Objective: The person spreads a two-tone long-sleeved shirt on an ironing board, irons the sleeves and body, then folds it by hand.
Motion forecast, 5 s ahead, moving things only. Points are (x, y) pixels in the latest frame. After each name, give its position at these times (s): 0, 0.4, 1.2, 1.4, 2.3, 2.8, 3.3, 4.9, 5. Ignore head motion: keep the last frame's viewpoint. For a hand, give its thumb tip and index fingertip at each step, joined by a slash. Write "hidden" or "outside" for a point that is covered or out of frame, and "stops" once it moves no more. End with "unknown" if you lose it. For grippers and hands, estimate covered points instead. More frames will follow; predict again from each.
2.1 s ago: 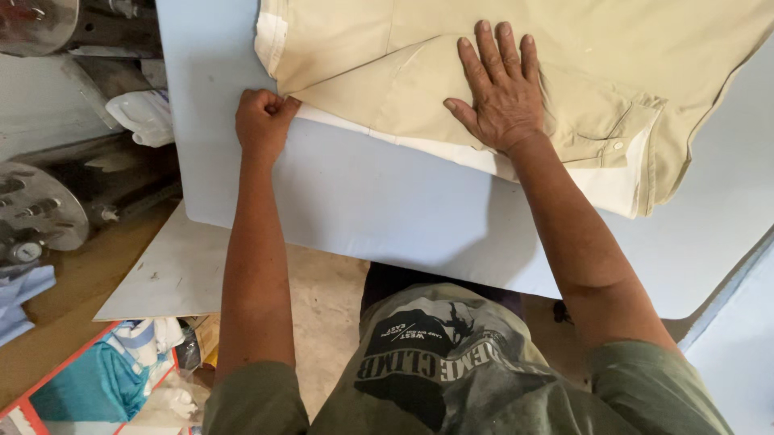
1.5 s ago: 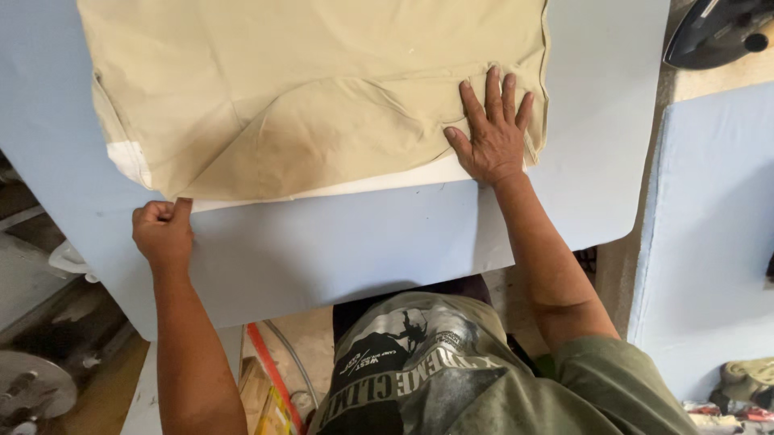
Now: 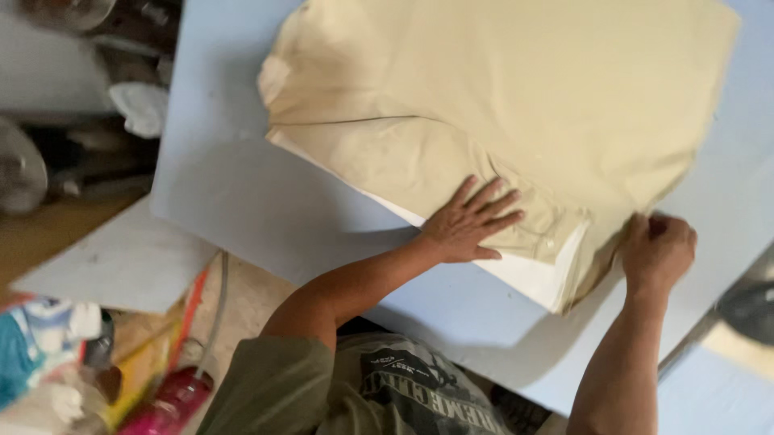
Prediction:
beige and white long-sleeved shirt: (508, 109) (434, 114) (480, 110) (496, 90) (582, 79) (551, 132) (549, 117) (412, 123) (390, 142)
left hand: (502, 261)/(525, 211) (392, 238)/(390, 189) (268, 125)/(255, 120) (374, 83)/(370, 47) unknown
right hand: (642, 220)/(659, 221) (418, 219)/(429, 182) (416, 195)/(436, 151) (520, 144)/(559, 102) outside (630, 224)/(631, 206) (660, 240)/(650, 229) (438, 181)/(437, 167) (385, 198)/(385, 178)

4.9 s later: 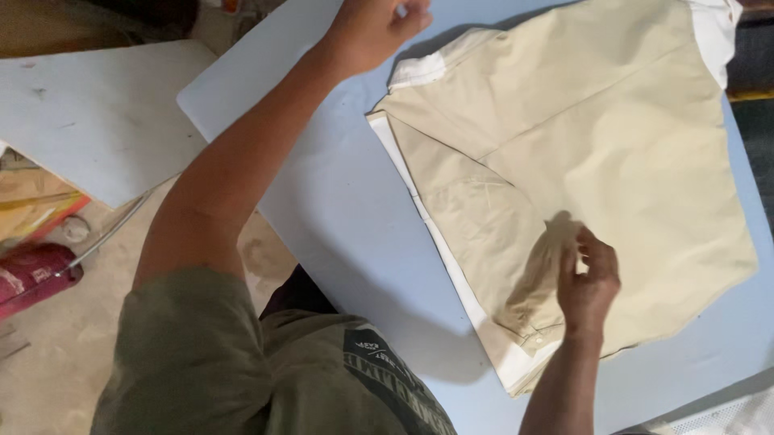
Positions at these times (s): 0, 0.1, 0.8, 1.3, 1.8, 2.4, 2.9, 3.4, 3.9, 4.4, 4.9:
beige and white long-sleeved shirt: (580, 175) (552, 181) (530, 173) (537, 168) (523, 176) (534, 176) (533, 170) (535, 169) (549, 167) (512, 149) (508, 170)
right hand: (571, 242)/(580, 230) (512, 230)/(526, 212) (539, 269)/(559, 269) (548, 300)/(576, 299) (553, 299)/(569, 297) (545, 307)/(564, 313) (526, 316)/(541, 320) (592, 304)/(603, 312) (552, 298)/(579, 299) (360, 180)/(384, 145) (356, 187)/(392, 153)

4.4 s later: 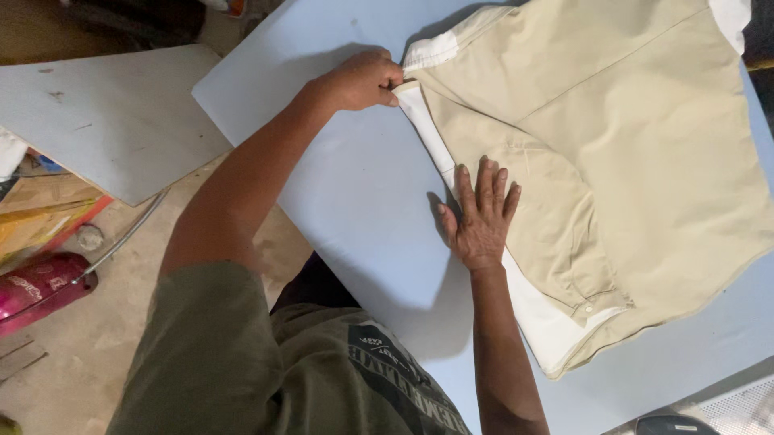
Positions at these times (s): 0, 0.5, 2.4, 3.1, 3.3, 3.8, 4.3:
beige and white long-sleeved shirt: (599, 163) (600, 184) (677, 162) (574, 189) (581, 197) (566, 192) (552, 184)
left hand: (396, 105)/(395, 90) (413, 100)/(418, 76) (673, 2)/outside (492, 121)/(519, 112) (492, 117)/(523, 103) (543, 17)/(555, 11) (535, 10)/outside
right hand: (442, 204)/(465, 169) (439, 211)/(473, 176) (746, 285)/(752, 285) (607, 311)/(614, 298) (617, 310)/(638, 301) (657, 228)/(666, 229) (672, 285)/(692, 286)

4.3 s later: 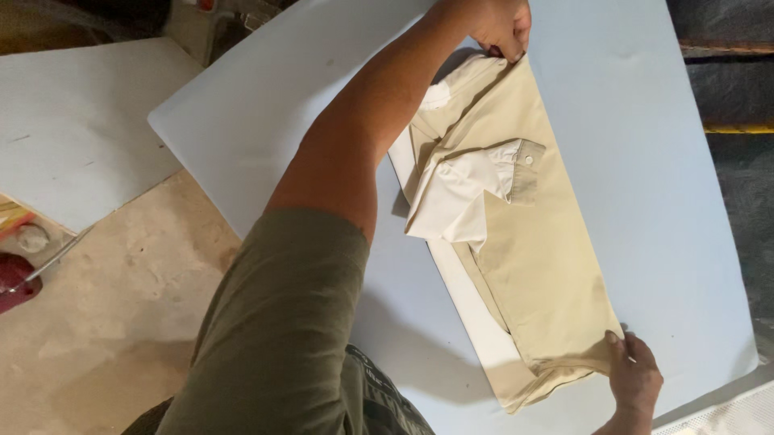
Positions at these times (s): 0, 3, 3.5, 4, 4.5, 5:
beige and white long-sleeved shirt: (514, 230) (518, 205) (531, 214) (548, 211) (506, 194) (504, 186)
right hand: (610, 333)/(627, 334) (391, 318)/(400, 305) (396, 313)/(428, 308) (380, 374)/(376, 355) (573, 350)/(581, 344) (577, 305)/(621, 321)

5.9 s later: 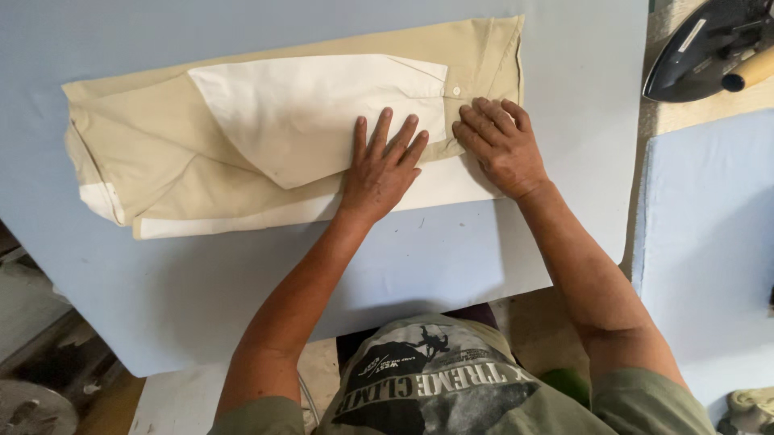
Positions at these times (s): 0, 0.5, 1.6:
beige and white long-sleeved shirt: (302, 130) (284, 142) (284, 142)
left hand: (415, 172)/(424, 133) (450, 173)/(458, 135) (536, 162)/(542, 109)
right hand: (470, 143)/(459, 126) (453, 105)/(444, 62) (761, 58)/(764, 57)

